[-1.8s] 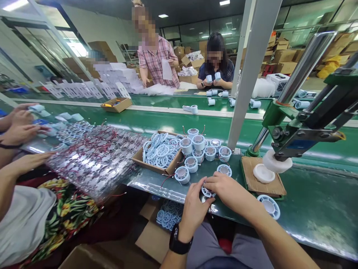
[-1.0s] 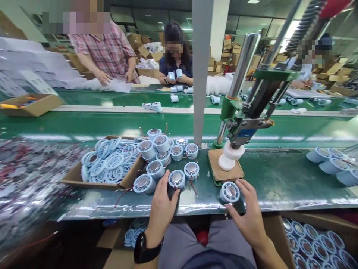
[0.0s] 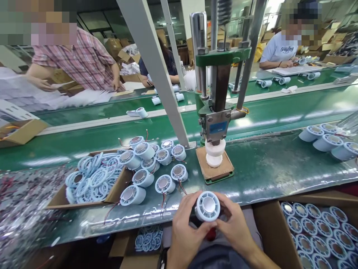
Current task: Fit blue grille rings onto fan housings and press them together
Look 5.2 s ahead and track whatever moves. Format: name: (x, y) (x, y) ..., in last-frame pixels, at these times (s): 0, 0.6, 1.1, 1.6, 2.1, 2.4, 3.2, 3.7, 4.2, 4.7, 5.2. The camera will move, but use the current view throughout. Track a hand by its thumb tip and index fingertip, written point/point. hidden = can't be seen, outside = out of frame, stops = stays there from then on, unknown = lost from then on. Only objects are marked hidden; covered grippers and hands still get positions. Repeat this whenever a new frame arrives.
blue fan housing with grille: (208, 207) (211, 213) (205, 216) (204, 211) (202, 219) (206, 219) (234, 201) (216, 231) (210, 237) (251, 179) (260, 169)
left hand: (214, 217)/(202, 193) (217, 229)/(204, 201) (214, 235)/(202, 197) (201, 217)/(200, 194) (208, 213)/(206, 202) (198, 194)/(206, 202) (193, 193)/(191, 195) (220, 220)/(217, 197) (214, 212)/(220, 213) (184, 199)/(194, 210) (97, 182)/(97, 182)
right hand: (208, 218)/(205, 196) (205, 222)/(204, 198) (210, 214)/(207, 202) (212, 210)/(206, 199) (214, 215)/(202, 205) (202, 225)/(201, 203) (228, 219)/(225, 186) (215, 261)/(203, 215) (221, 268)/(194, 225) (238, 190)/(242, 175) unknown

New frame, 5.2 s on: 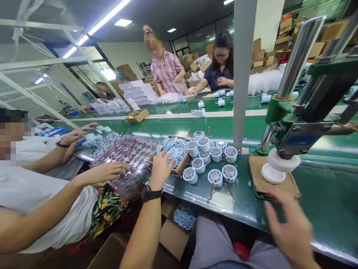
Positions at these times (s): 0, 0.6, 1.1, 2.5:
blue fan housing with wires: (229, 173) (231, 200) (253, 208) (259, 207)
blue grille ring: hidden hidden (227, 202) (250, 230)
left hand: (173, 158)/(172, 158) (171, 153)/(171, 154) (222, 206)/(228, 199) outside/(231, 198)

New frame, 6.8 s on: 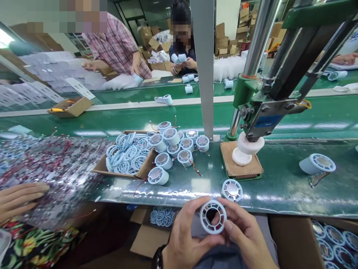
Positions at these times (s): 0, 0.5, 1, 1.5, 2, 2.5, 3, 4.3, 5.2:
blue grille ring: (213, 217) (215, 219) (214, 221) (220, 228) (224, 228) (224, 233) (224, 235) (214, 230) (192, 240)
left hand: (221, 246)/(193, 203) (223, 248)/(191, 201) (224, 256)/(191, 205) outside/(196, 201) (205, 225)/(215, 220) (211, 240)/(220, 228) (215, 241)/(223, 235) (222, 249)/(206, 212) (193, 248)/(193, 226)
right hand: (222, 221)/(213, 201) (228, 223)/(216, 201) (229, 217)/(220, 200) (224, 223)/(214, 205) (225, 224)/(214, 209) (227, 228)/(214, 214) (226, 230)/(214, 216) (251, 206)/(247, 189) (242, 199)/(243, 180)

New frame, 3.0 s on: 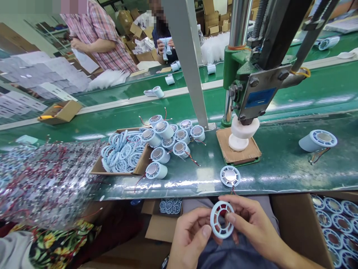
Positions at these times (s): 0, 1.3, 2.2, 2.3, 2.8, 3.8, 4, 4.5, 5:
blue grille ring: (222, 220) (214, 215) (197, 224) (176, 204) hidden hidden hidden hidden hidden
blue grille ring: hidden hidden hidden hidden hidden (191, 196) (209, 205) (211, 204) (204, 209)
left hand: (212, 227)/(221, 219) (223, 231)/(206, 199) (198, 231)/(196, 211) (184, 210)/(182, 202) (131, 198)/(131, 201) (181, 191)/(183, 196) (199, 200)/(200, 206) (216, 225)/(203, 190) (205, 223)/(199, 198)
right hand: (224, 215)/(213, 202) (250, 189)/(245, 173) (240, 183)/(240, 165) (242, 180)/(241, 162) (229, 178)/(225, 164) (231, 195)/(226, 182) (218, 208)/(211, 186) (218, 209)/(210, 187) (209, 215)/(203, 194)

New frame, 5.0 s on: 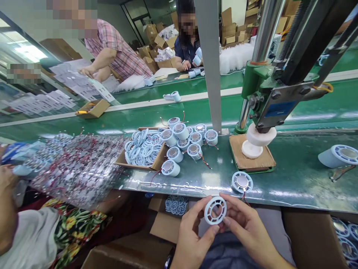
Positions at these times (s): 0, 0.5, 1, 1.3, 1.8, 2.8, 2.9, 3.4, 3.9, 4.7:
blue grille ring: (215, 210) (168, 202) hidden hidden hidden hidden hidden hidden hidden hidden
blue grille ring: hidden hidden hidden hidden (198, 191) (217, 215) (218, 218) (216, 217) (215, 217) (215, 225)
left hand: (216, 224)/(210, 200) (172, 194)/(170, 193) (130, 150)/(126, 147) (144, 146)/(142, 142) (195, 194)/(192, 180) (223, 238)/(214, 196) (224, 243)/(214, 198) (224, 247)/(214, 199) (223, 246)/(212, 198) (213, 200)/(204, 221)

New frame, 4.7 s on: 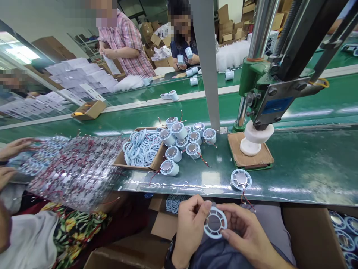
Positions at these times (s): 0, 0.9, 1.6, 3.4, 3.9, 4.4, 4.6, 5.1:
blue fan housing with wires: (193, 150) (193, 150) (193, 150) (193, 150) (193, 150) (210, 159) (217, 159) (223, 160)
blue fan housing with wires: (241, 180) (241, 180) (241, 180) (255, 144) (254, 145) (254, 145) (254, 145) (274, 140)
blue grille ring: (215, 223) (217, 212) (215, 199) hidden hidden hidden hidden (274, 137)
press lever with red knob: hidden hidden (344, 27) outside outside hidden hidden hidden
left hand: (212, 198)/(204, 220) (222, 230)/(211, 198) (220, 207)/(210, 186) (263, 148)/(255, 131) (234, 153)/(226, 135) (219, 173)/(223, 164) (222, 181)/(225, 166) (151, 148)/(147, 146)
right hand: (218, 231)/(211, 210) (223, 218)/(217, 200) (243, 190)/(254, 166) unknown

